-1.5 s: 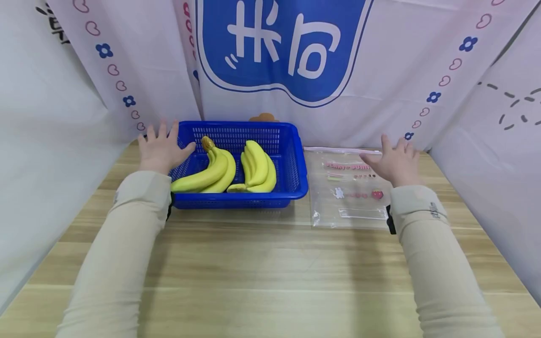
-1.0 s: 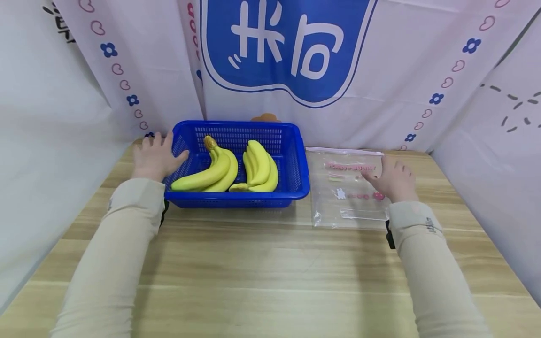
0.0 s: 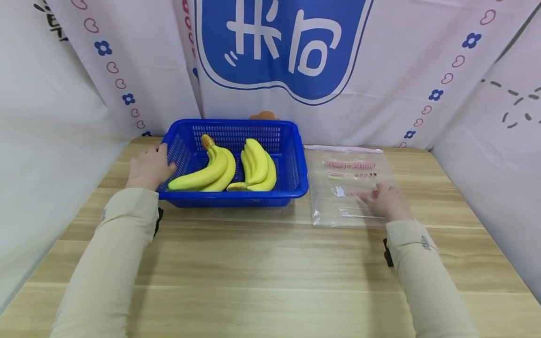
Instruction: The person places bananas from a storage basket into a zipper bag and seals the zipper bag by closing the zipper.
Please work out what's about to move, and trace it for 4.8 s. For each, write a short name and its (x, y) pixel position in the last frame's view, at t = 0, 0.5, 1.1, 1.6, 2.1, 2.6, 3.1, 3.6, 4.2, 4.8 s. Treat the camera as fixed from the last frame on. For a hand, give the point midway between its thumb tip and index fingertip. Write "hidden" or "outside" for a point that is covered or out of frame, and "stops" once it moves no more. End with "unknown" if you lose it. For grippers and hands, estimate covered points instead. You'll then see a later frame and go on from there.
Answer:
left hand: (163, 155) (161, 155) (161, 154) (181, 146) (221, 137) (266, 135) (317, 163) (330, 191) (327, 214) (320, 210)
right hand: (360, 191) (363, 198) (364, 197) (366, 197) stops

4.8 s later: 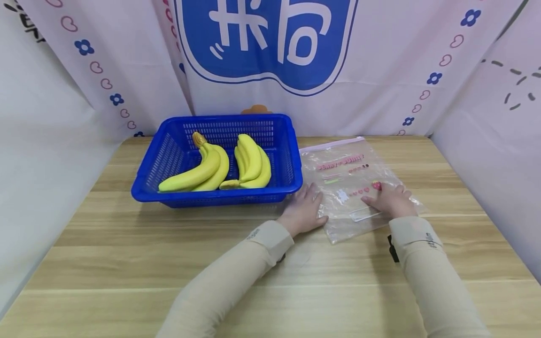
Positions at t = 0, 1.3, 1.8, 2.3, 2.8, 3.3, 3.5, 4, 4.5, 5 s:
left hand: (317, 205) (318, 212) (314, 200) (313, 204) (314, 206) (312, 201) (309, 197) (310, 202) (316, 211) (309, 201)
right hand: (365, 191) (364, 191) (364, 192) (364, 193) (365, 191) (368, 188) (364, 193) (357, 196) (357, 194) (351, 193)

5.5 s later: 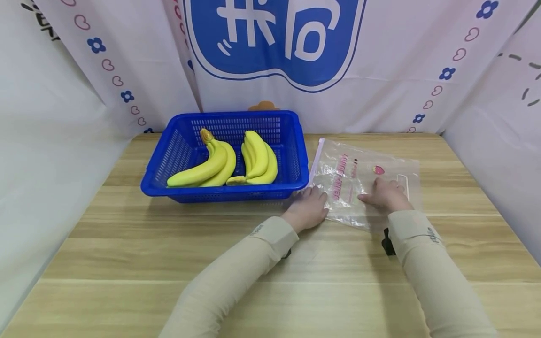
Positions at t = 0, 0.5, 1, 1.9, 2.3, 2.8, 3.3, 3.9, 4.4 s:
clear plastic zipper bag: (365, 187) (366, 187) (367, 189) (369, 190) (371, 187) (378, 186) (384, 187) (385, 182) (372, 168)
left hand: (318, 204) (317, 206) (315, 201) (312, 192) (315, 183) (324, 187) (330, 191) (330, 181) (338, 163)
right hand: (360, 189) (362, 188) (363, 187) (352, 183) (341, 170) (336, 162) (339, 167) (346, 163) (350, 137)

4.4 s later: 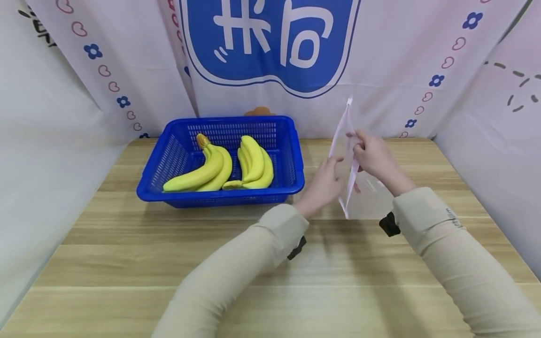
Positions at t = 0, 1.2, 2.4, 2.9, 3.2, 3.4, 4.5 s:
clear plastic zipper bag: (365, 172) (351, 143) (346, 146) (341, 165) (344, 161) (344, 150) (337, 146)
left hand: (333, 167) (301, 119) (303, 125) (301, 132) (302, 127) (304, 122) (301, 132)
right hand: (344, 141) (373, 114) (367, 107) (364, 134) unknown

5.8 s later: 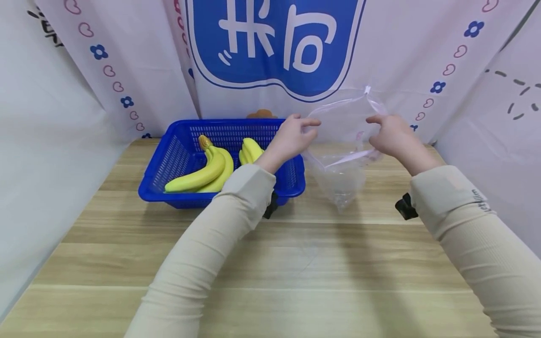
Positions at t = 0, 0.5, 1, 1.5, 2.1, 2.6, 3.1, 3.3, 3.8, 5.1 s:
clear plastic zipper bag: (342, 150) (353, 152) (355, 154) (354, 154) (354, 156) (352, 157) (352, 157) (352, 156) (349, 157) (347, 163)
bunch of yellow bananas: (251, 154) (251, 154) (251, 154) (251, 154) (259, 165) (258, 165) (259, 164) (258, 162) (258, 147) (323, 100)
left hand: (311, 127) (283, 120) (250, 141) (255, 157) (256, 164) (248, 161) (249, 161) (248, 161) (249, 148) (307, 109)
right hand: (361, 129) (369, 126) (369, 131) (370, 132) (371, 130) (369, 131) (368, 131) (367, 129) (371, 124) (365, 125)

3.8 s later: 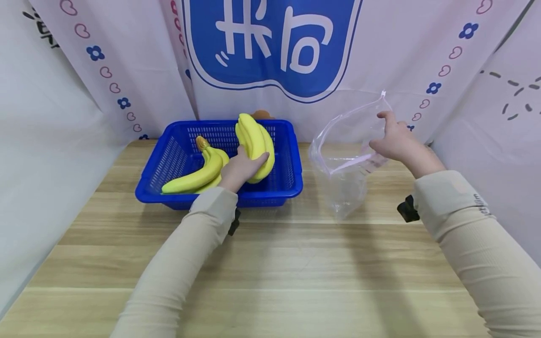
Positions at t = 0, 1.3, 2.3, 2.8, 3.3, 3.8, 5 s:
clear plastic zipper bag: (347, 158) (344, 163) (347, 174) (352, 175) (354, 173) (354, 172) (361, 169)
bunch of yellow bananas: (255, 147) (318, 102) (341, 127) (344, 133) (345, 135) (347, 136) (350, 139)
left hand: (247, 149) (304, 110) (326, 136) (326, 144) (317, 149) (312, 140) (310, 138)
right hand: (368, 125) (362, 125) (359, 128) (359, 127) (357, 128) (358, 128) (369, 127)

